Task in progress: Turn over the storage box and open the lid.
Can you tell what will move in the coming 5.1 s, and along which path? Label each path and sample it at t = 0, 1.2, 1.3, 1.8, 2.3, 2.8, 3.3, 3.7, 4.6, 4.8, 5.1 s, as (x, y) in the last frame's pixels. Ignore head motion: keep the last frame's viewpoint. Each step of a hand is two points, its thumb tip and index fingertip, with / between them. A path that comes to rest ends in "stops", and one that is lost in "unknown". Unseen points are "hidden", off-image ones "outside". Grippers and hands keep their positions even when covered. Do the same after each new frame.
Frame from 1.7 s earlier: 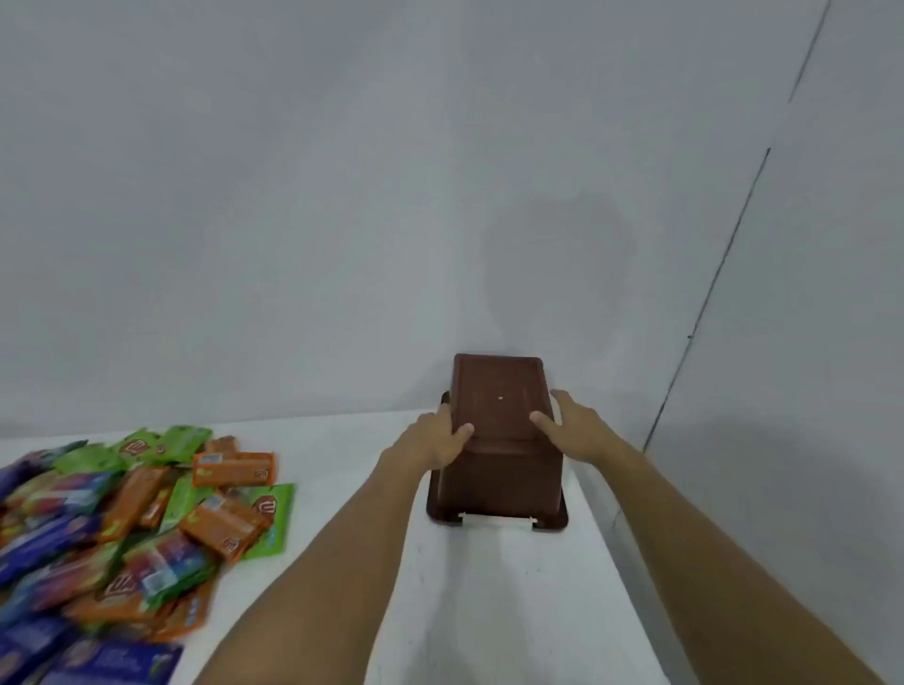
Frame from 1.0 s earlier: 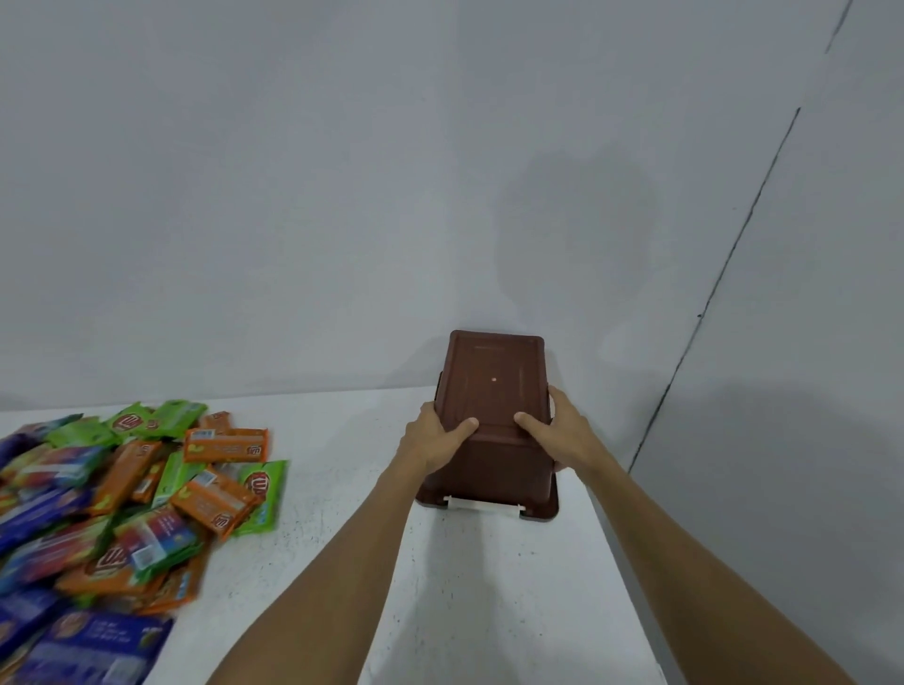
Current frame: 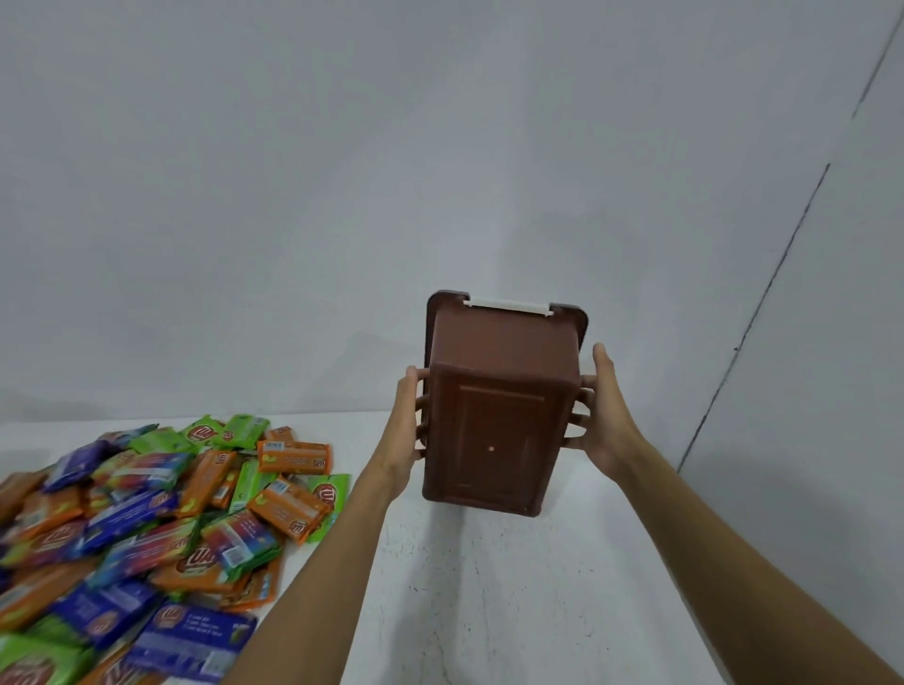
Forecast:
brown plastic storage box: (500, 407) (434, 553) (419, 573) (488, 574) (490, 598) (496, 600) (502, 601) (500, 582) stops
gray plastic box lid: hidden (451, 469) (445, 488) (486, 544) (497, 551) (500, 552) (501, 552) (502, 551) (508, 423) (498, 422) (490, 411)
left hand: (412, 366)/(444, 372) (375, 459)/(391, 437) (371, 467)/(389, 444) (416, 474)/(424, 463) (435, 474)/(432, 452) (398, 519)/(383, 521) (365, 528)/(386, 530) (373, 521)/(373, 521) (333, 409)/(370, 408) (378, 424)/(372, 401) (395, 425)/(397, 388)
right hand: (596, 348)/(556, 379) (507, 439)/(525, 404) (500, 448)/(512, 413) (518, 497)/(543, 444) (566, 506)/(581, 467) (589, 509)/(597, 488) (619, 517)/(600, 536) (610, 505)/(608, 516) (650, 397)/(617, 406) (608, 405)/(593, 379) (585, 404)/(567, 364)

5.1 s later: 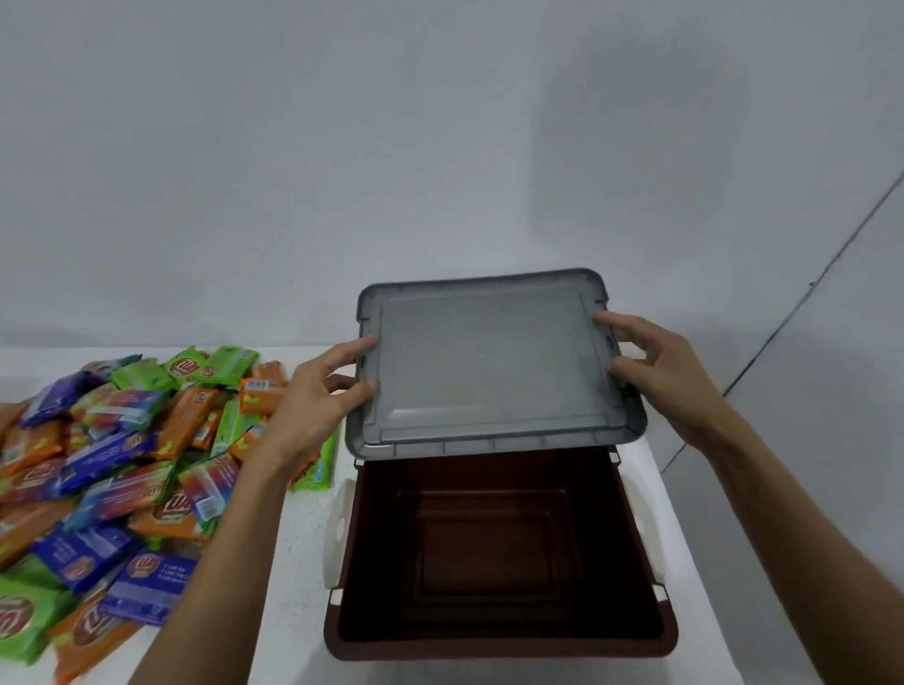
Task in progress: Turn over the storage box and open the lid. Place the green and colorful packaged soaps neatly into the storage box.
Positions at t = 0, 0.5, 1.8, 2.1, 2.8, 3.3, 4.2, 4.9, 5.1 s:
gray plastic box lid: (492, 364) (480, 298) (486, 305) stops
rainbow-colored soap packet: (208, 487) (208, 487) (208, 487) (208, 487) (208, 487) (199, 489) (272, 392) (346, 375) (351, 375)
left hand: (373, 380)/(376, 335) (398, 322)/(398, 273) (377, 372)/(377, 362) (299, 397)/(301, 387) (150, 467)/(151, 449) (147, 473)/(151, 458) (219, 444)/(220, 432) (339, 429)/(305, 413) (342, 432)/(304, 415)
right hand: (613, 360)/(595, 309) (555, 323)/(557, 269) (527, 343)/(529, 336) (436, 359)/(439, 352) (207, 456)/(221, 434) (176, 514)/(201, 473) (283, 383)/(274, 366) (362, 361)/(353, 349) (366, 362)/(358, 349)

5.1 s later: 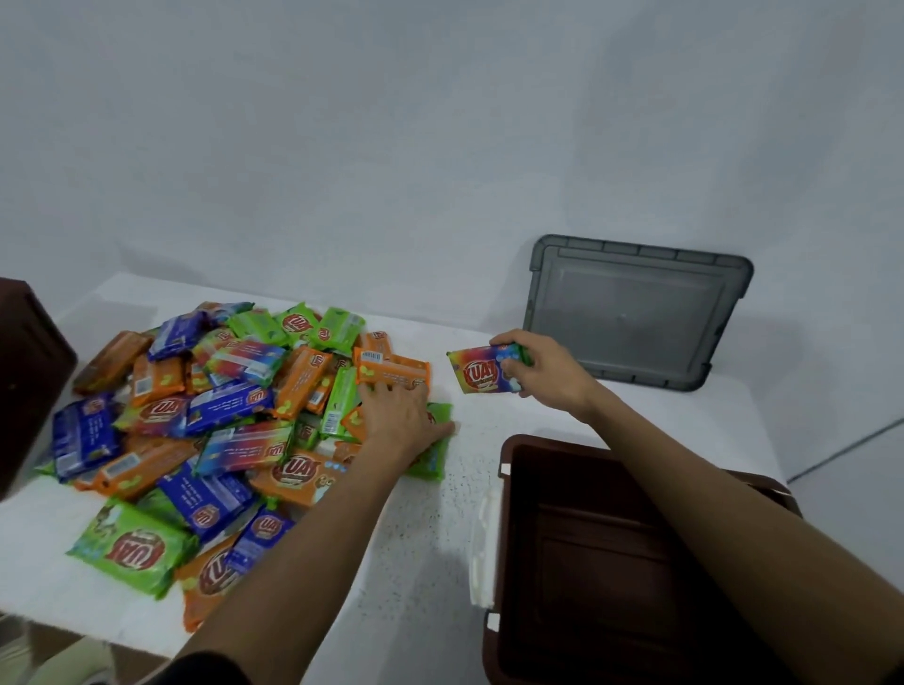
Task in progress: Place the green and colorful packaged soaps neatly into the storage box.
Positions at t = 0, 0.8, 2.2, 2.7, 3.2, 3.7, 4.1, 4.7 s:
rainbow-colored soap packet: (487, 369) (557, 348) (561, 531) stops
green soap packet: (434, 441) (474, 369) (555, 422) (558, 424) (612, 442) (653, 498) (649, 539) (632, 540)
left hand: (457, 423)/(415, 396) (471, 347)/(456, 357) (530, 411)/(531, 392) (534, 412)/(538, 393) (588, 424)/(594, 403) (579, 435)/(579, 407) (553, 453)/(555, 428) (555, 458)/(552, 442)
right hand: (505, 358)/(494, 342) (580, 346)/(581, 316) (578, 535)/(566, 501) (590, 531)/(579, 499) (652, 451)/(648, 408) (696, 503)/(683, 467) (684, 547)/(664, 506) (681, 557)/(662, 524)

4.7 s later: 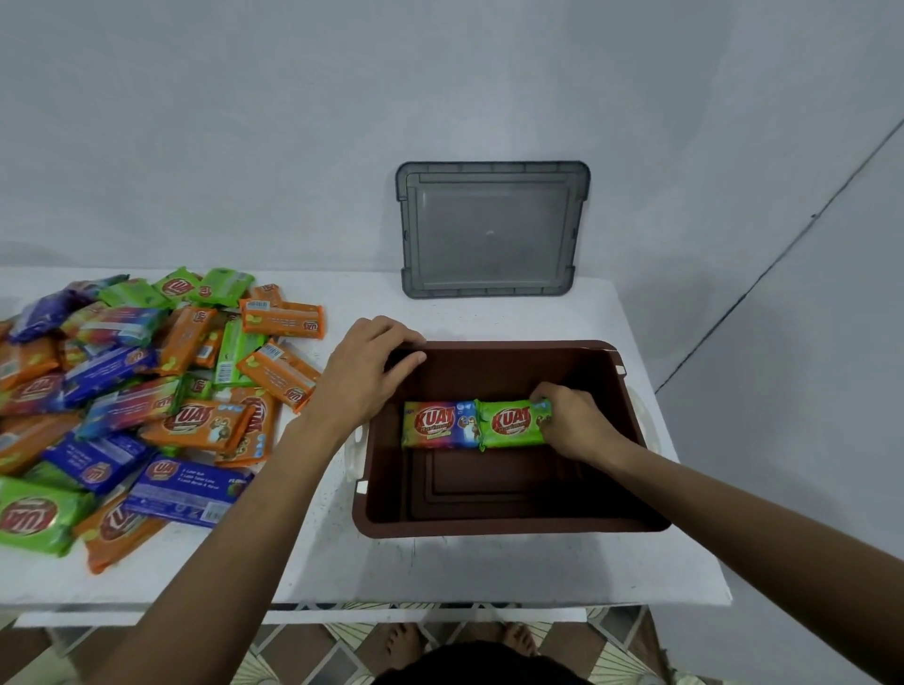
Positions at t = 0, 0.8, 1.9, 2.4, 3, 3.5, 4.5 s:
green soap packet: (236, 352) (236, 352) (219, 364) (220, 359) (223, 315) (333, 280) (498, 337)
rainbow-colored soap packet: (131, 405) (131, 405) hidden (145, 395) (143, 357) (228, 285) (414, 305)
left hand: (419, 353)/(418, 342) (376, 349)/(390, 337) (170, 399)/(162, 373) (173, 414)/(162, 356) (172, 375)/(126, 318) (227, 311)/(184, 271) (397, 328)/(380, 284)
right hand: (546, 423)/(533, 402) (462, 344)/(459, 336) (223, 389)/(217, 328) (225, 387)/(213, 309) (240, 310)/(224, 305) (345, 272)/(339, 264) (492, 346)/(505, 276)

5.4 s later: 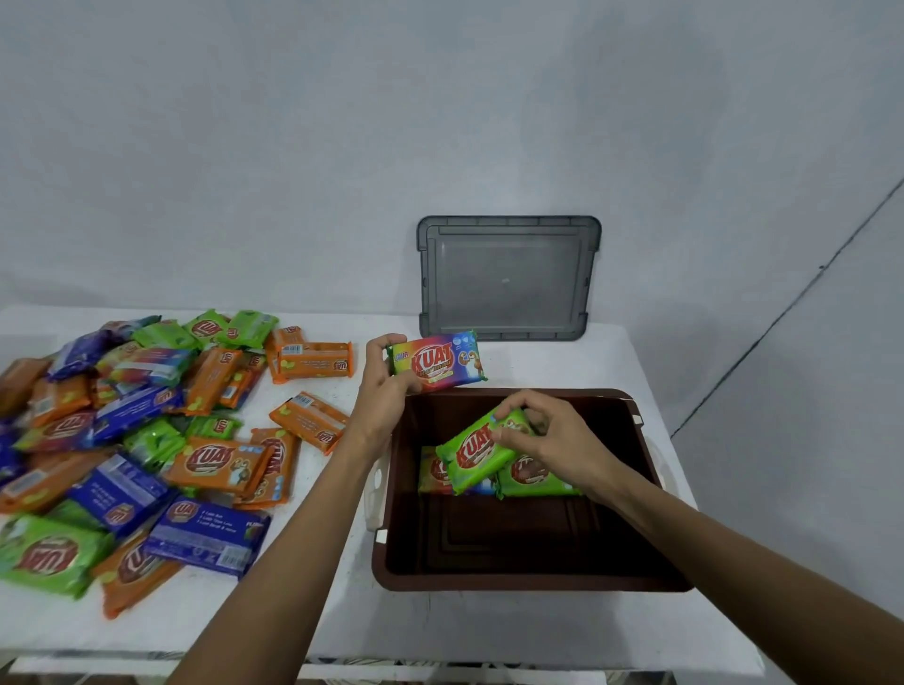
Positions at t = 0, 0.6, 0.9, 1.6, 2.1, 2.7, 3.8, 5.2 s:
green soap packet: (484, 448) (458, 459) (459, 461) (527, 464) (527, 463) (534, 463) (532, 474) (532, 474)
rainbow-colored soap packet: (436, 362) (439, 364) (440, 363) (440, 364) (440, 363) (437, 361) (465, 447) (454, 463)
left hand: (421, 379)/(403, 338) (424, 379)/(406, 339) (424, 380)/(406, 339) (423, 381)/(406, 339) (422, 382)/(407, 340) (423, 377)/(405, 336) (410, 388)/(428, 377) (402, 398)/(422, 386)
right hand: (493, 432)/(500, 423) (470, 462)/(467, 439) (472, 469)/(467, 447) (558, 465)/(556, 450) (528, 474)/(538, 443) (541, 449)/(553, 435) (489, 446)/(479, 414) (471, 405)/(465, 410)

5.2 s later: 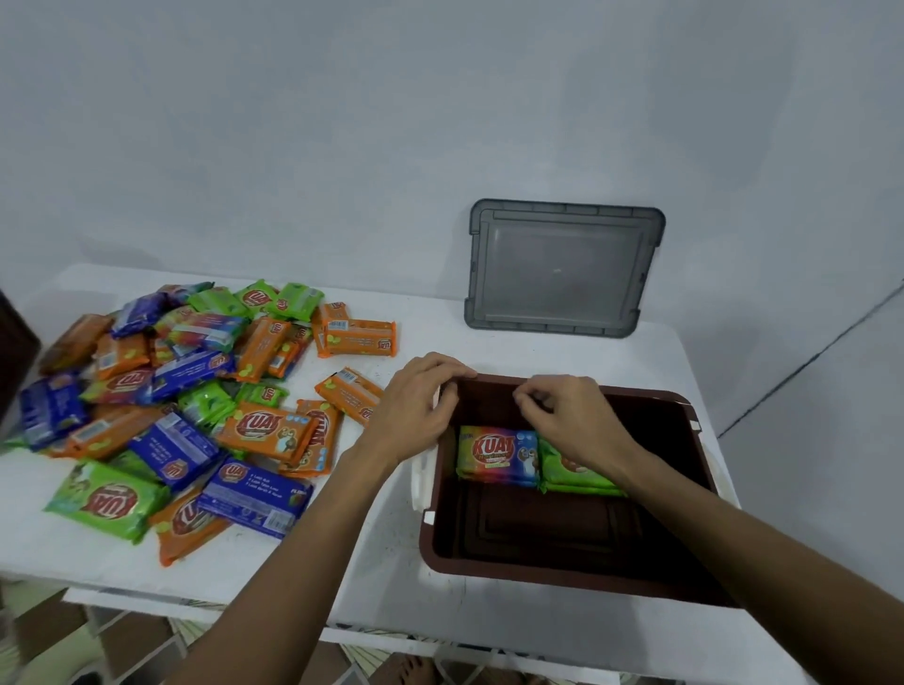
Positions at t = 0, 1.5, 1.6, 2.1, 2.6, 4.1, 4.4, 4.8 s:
green soap packet: (295, 301) (279, 288) (282, 292) (318, 257) (468, 281) (588, 446) (580, 451) (580, 453)
rainbow-colored soap packet: (206, 331) (197, 310) (194, 306) (224, 277) (386, 301) (487, 350) stops
left hand: (452, 382)/(473, 373) (252, 326)/(231, 316) (243, 324)/(226, 311) (236, 279)/(229, 264) (389, 307)/(369, 289) (474, 332)/(468, 303) stops
right hand: (522, 396)/(514, 400) (259, 310)/(267, 296) (284, 305)/(272, 287) (336, 263)/(326, 229) (473, 299)/(494, 266) (598, 435)/(588, 433) (607, 437)/(597, 433) (618, 444)/(608, 436)

